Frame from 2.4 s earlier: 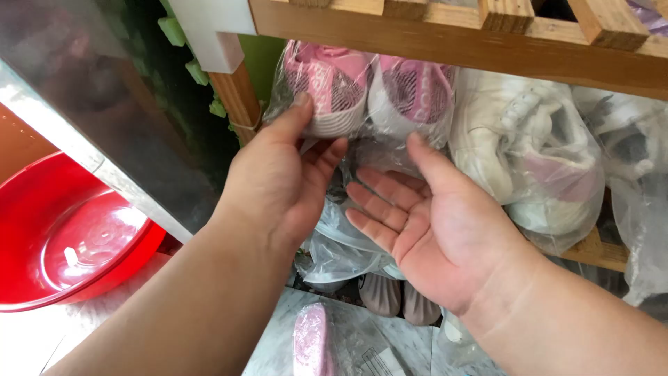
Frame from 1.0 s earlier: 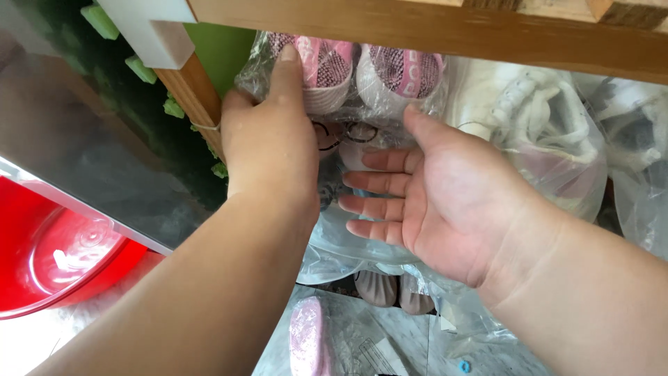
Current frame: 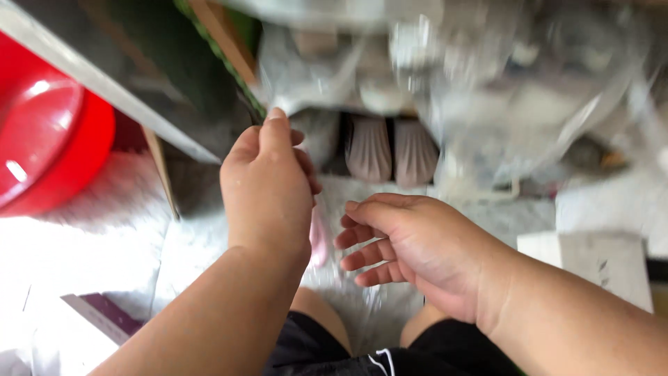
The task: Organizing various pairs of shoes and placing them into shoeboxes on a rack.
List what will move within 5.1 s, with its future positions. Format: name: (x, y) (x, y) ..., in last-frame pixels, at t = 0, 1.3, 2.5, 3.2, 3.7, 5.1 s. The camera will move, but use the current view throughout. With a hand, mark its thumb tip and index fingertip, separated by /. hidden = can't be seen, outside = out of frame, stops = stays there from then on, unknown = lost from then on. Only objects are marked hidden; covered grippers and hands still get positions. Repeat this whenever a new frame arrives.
pink LOVE slippers in plastic bag: (317, 238) (305, 216) (378, 289) (383, 332) (422, 362) outside
left hand: (274, 113)/(303, 140) (323, 242)/(290, 236) (313, 307)/(344, 272) (313, 337)/(357, 323) outside/(352, 294) (311, 299)/(320, 266)
right hand: (355, 207)/(342, 224) (390, 267)/(388, 278) (382, 318)/(372, 286) (402, 360)/(400, 310) outside/(472, 329) outside/(411, 345)

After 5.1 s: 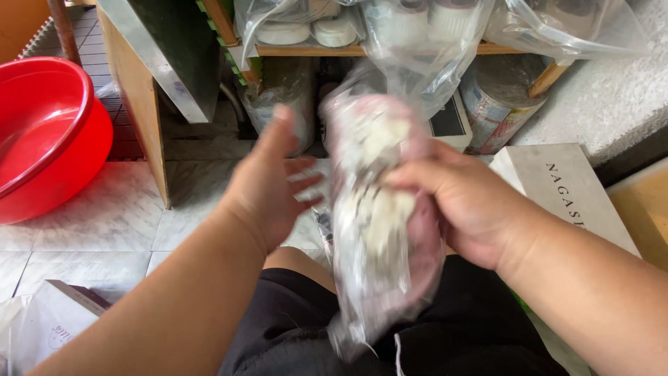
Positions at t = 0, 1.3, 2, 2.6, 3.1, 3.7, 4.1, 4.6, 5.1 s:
pink LOVE slippers in plastic bag: (382, 207) outside outside outside outside outside outside hidden hidden
left hand: (282, 112)/(295, 139) (356, 25)/(353, 10) outside outside outside outside outside outside (381, 20)/(383, 29)
right hand: (391, 178)/(370, 153) outside outside outside outside outside outside outside (398, 90)/(413, 31)

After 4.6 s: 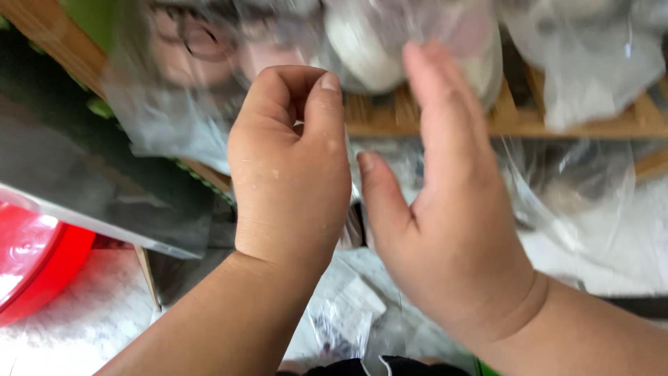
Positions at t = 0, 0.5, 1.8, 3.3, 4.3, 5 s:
white NAGASHOES shoebox: (539, 316) (539, 316) (551, 357) (541, 336) (462, 269) (456, 238)
left hand: (331, 77)/(334, 84) (408, 326)/(408, 317) outside outside (471, 338)/(458, 321) (445, 258)/(434, 258)
right hand: (374, 162)/(417, 51) outside/(443, 346) outside outside (542, 334)/(517, 315) (504, 270)/(478, 269)

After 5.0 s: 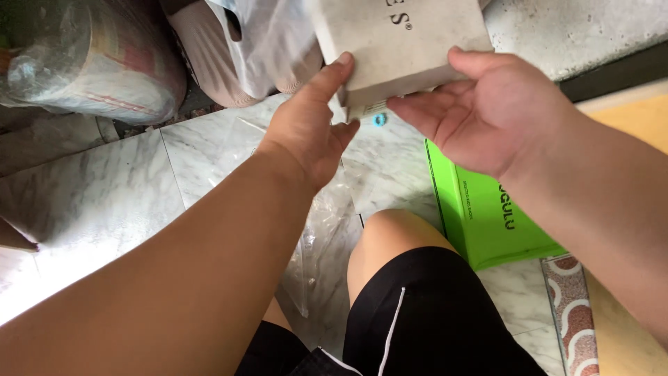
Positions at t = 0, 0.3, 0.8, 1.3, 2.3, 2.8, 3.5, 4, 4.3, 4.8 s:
white NAGASHOES shoebox: (402, 44) (407, 37) (381, 34) (374, 36) stops
taupe ribbed slide sandal: (292, 65) (292, 65) (292, 65) (292, 65) (292, 65) (292, 65) (292, 65) (292, 65) (286, 41) (289, 45)
left hand: (343, 58)/(340, 73) (358, 78)/(368, 83) (362, 66)/(342, 32) (320, 180)/(303, 137) (211, 161)/(210, 145) (222, 112)/(228, 116) (231, 100)/(235, 115) (211, 100)/(183, 64) (214, 89)/(200, 81) (215, 76)/(213, 83)
right hand: (461, 50)/(417, 68) (443, 29)/(410, 60) outside (358, 121)/(349, 113) (248, 177)/(257, 134) (257, 137)/(275, 105) (262, 136)/(280, 103) (256, 98)/(253, 47) (269, 102)/(268, 61) (277, 99)/(280, 69)

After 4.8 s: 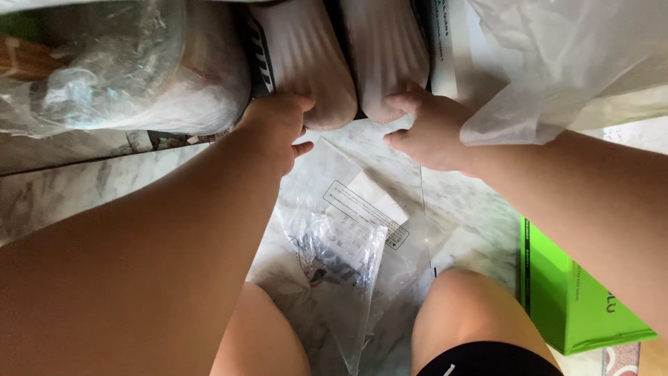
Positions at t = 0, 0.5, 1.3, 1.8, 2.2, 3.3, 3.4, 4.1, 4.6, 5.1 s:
taupe ribbed slide sandal: (305, 65) (307, 70) (314, 76) (314, 83) (313, 81) (313, 79) (311, 79) (315, 69) (318, 86) (339, 140)
taupe ribbed slide sandal: (386, 57) (388, 64) (397, 74) (396, 78) (395, 77) (393, 78) (392, 78) (400, 70) (403, 82) (412, 126)
left hand: (313, 97)/(295, 98) (312, 111)/(279, 87) (305, 136)/(294, 92) (309, 131)/(285, 89) (300, 135)/(276, 80) (303, 92)/(304, 108) (303, 88)/(304, 107) (308, 73)/(308, 99) (317, 112)/(317, 133) (339, 190)/(341, 206)
right hand: (390, 139)/(393, 98) (390, 113)/(391, 100) (407, 119)/(401, 109) (405, 99)/(407, 91) (407, 100)/(425, 94) (412, 84)/(416, 101) (410, 87)/(409, 106) (418, 82)/(408, 106) (415, 90)/(404, 100) (437, 163)/(431, 173)

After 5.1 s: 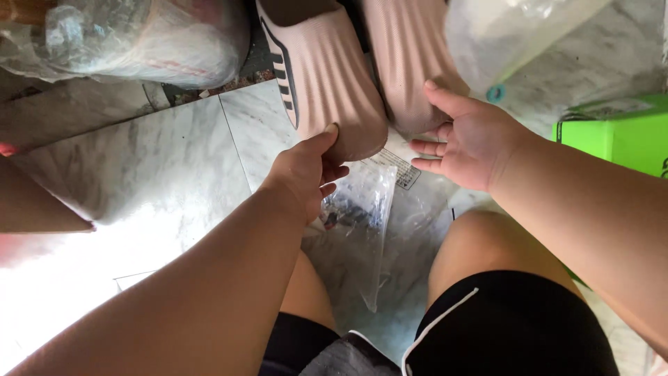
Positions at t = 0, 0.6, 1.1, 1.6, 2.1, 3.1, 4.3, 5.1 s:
taupe ribbed slide sandal: (329, 75) (376, 129) (417, 198) (301, 336) outside hidden hidden hidden
taupe ribbed slide sandal: (415, 57) (475, 111) (549, 179) (465, 337) outside hidden hidden hidden
left hand: (332, 127)/(337, 144) (359, 163)/(365, 185) (400, 251)/(398, 238) outside/(314, 335) outside outside unknown
right hand: (428, 85)/(433, 104) (502, 137)/(469, 159) (598, 214)/(527, 214) outside/(463, 341) outside unknown

